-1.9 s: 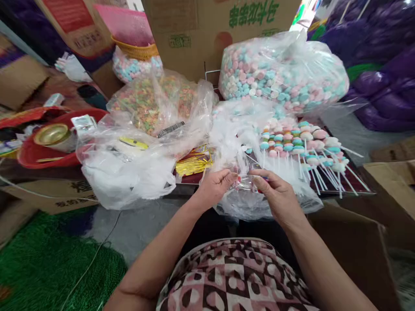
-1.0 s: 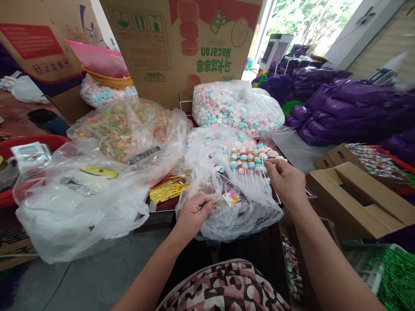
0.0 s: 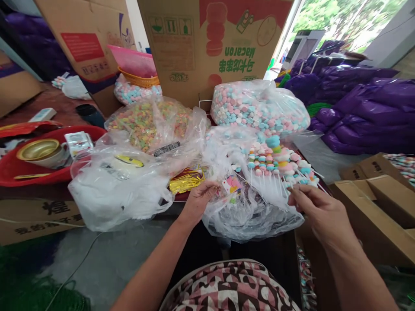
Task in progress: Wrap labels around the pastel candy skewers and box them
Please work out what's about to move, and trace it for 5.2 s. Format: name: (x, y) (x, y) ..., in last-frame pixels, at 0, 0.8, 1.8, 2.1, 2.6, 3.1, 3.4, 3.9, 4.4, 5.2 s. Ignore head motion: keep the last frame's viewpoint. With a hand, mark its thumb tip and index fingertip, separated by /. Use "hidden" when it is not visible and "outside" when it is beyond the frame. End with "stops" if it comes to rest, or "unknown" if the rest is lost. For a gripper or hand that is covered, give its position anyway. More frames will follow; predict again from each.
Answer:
clear printed candy wrapper: (227, 187) (232, 196) (251, 209) (265, 196) (279, 184) (284, 160) (234, 177) (216, 178) (220, 174) (229, 192)
pastel candy skewer: (280, 157) (265, 207) (263, 218) (262, 212) (278, 211) (275, 203) (251, 201) (235, 201) (237, 194) (235, 198)
left hand: (218, 187)/(220, 189) (229, 191)/(231, 194) (247, 200)/(249, 202) (271, 199)/(270, 168) (296, 193)/(280, 175) (315, 224)/(285, 173) (262, 187)/(261, 187) (234, 179)/(239, 177) (254, 193)/(255, 205) (249, 189)/(243, 195)
right hand: (290, 190)/(289, 197) (311, 232)/(303, 230) (305, 236)/(299, 242) (301, 234)/(289, 245) (298, 236)/(278, 241) (285, 226)/(272, 233) (270, 222)/(262, 233) (256, 224)/(249, 237) (252, 221)/(246, 222) (249, 218)/(245, 224)

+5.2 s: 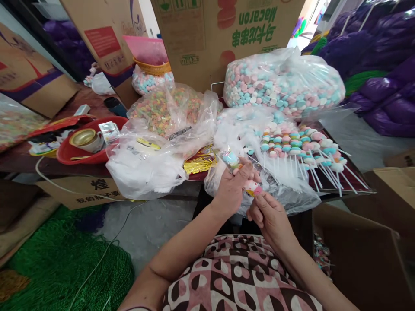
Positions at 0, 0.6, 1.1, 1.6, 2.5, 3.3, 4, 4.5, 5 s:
clear printed candy wrapper: (235, 166) (246, 161) (255, 160) (248, 159) (245, 175) (229, 163) (173, 147) (181, 148) (207, 151)
pastel candy skewer: (241, 173) (247, 163) (255, 162) (248, 162) (245, 177) (228, 164) (173, 149) (181, 150) (206, 153)
left hand: (254, 161)/(249, 169) (264, 186)/(266, 177) (258, 185)/(248, 195) (261, 173)/(261, 175) (259, 196)/(250, 210) (223, 178)/(219, 184) (177, 161)/(183, 166) (184, 160)/(191, 166) unknown
right hand: (255, 192)/(252, 198) (256, 194)/(253, 204) (253, 196)/(253, 207) (249, 199)/(246, 207) (245, 176)/(240, 168) (218, 164)/(222, 163) (213, 161)/(214, 166) (215, 156)/(214, 157) (210, 166)/(208, 169)

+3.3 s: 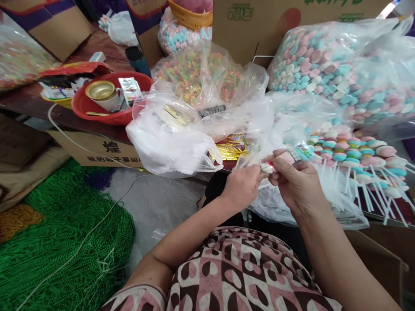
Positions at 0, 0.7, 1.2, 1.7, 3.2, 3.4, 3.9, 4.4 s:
clear printed candy wrapper: (284, 159) (214, 123) (220, 127) (250, 137) (289, 144) (280, 138) (306, 181) (285, 212)
pastel candy skewer: (282, 160) (214, 125) (220, 128) (249, 139) (287, 145) (280, 141) (307, 179) (285, 210)
gold twist tie: hidden (239, 148) (244, 149) (243, 153) (269, 161) (273, 159) (305, 146) (287, 172)
left hand: (266, 173)/(258, 179) (218, 141)/(219, 148) (223, 142)/(225, 151) unknown
right hand: (273, 157)/(273, 156) (244, 150)/(242, 156) (250, 144)/(246, 146) (249, 156)/(245, 159) (273, 162)/(270, 167) (277, 162)/(273, 168) (313, 155)/(304, 159) (291, 176)/(281, 178)

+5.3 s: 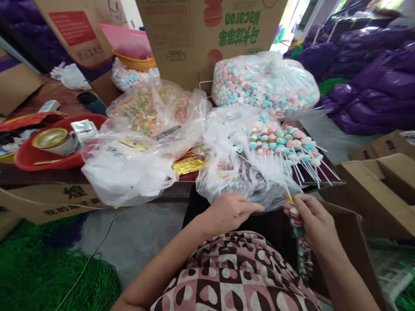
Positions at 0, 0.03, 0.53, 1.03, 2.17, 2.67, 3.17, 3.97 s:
stack of printed wrappers: hidden hidden hidden hidden hidden (190, 133) (201, 157) (204, 157)
left hand: (251, 209)/(262, 209) (249, 205)/(260, 205) (199, 156)/(205, 157) (198, 150)/(197, 151) unknown
right hand: (293, 199)/(291, 200) (301, 203)/(299, 202) (308, 214)/(304, 209) (288, 216)/(284, 209) (283, 215)/(279, 209) (284, 211)/(280, 203) (209, 172)/(199, 168) (207, 171)/(202, 169)

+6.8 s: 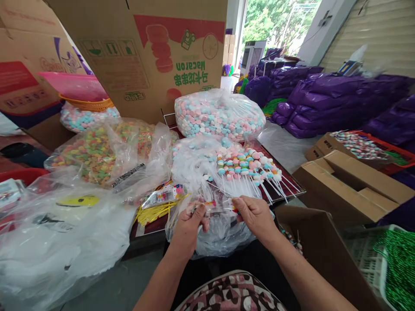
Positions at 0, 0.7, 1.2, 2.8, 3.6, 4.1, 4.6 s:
clear printed candy wrapper: (217, 206) (201, 192) (198, 190) (192, 180) stops
pastel candy skewer: hidden (261, 160) (253, 166) (209, 172) (215, 170) stops
left hand: (205, 201)/(204, 214) (184, 196)/(185, 201) (181, 194)/(187, 204) (178, 185)/(182, 182) stops
right hand: (233, 196)/(239, 216) (270, 160)/(268, 165) (284, 183)/(280, 183) (218, 167)/(221, 169) (219, 161)/(225, 167) (217, 161)/(224, 166) (218, 162)/(221, 166)

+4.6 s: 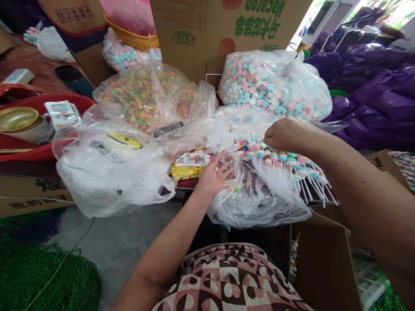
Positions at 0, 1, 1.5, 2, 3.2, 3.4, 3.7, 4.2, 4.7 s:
clear printed candy wrapper: (235, 151) (235, 152) (235, 152) (230, 149) (241, 150) (223, 153) (235, 165) (237, 171) (237, 173)
pastel candy skewer: (259, 148) (259, 146) (258, 146) (267, 149) (232, 184) (263, 185) (273, 177) (277, 184) (282, 189)
left hand: (220, 153)/(222, 152) (221, 154)/(223, 151) (220, 154)/(223, 151) (213, 151)/(222, 150) (216, 151)/(223, 154) (205, 151)/(213, 158) (218, 159)/(224, 166) (222, 160)/(224, 163) (229, 161)/(227, 163)
right hand: (269, 140)/(269, 146) (269, 137)/(269, 142) (262, 138)/(264, 141) (279, 147)/(279, 153) (256, 211)/(245, 206) (287, 216)/(279, 207) (307, 215)/(299, 202) unknown

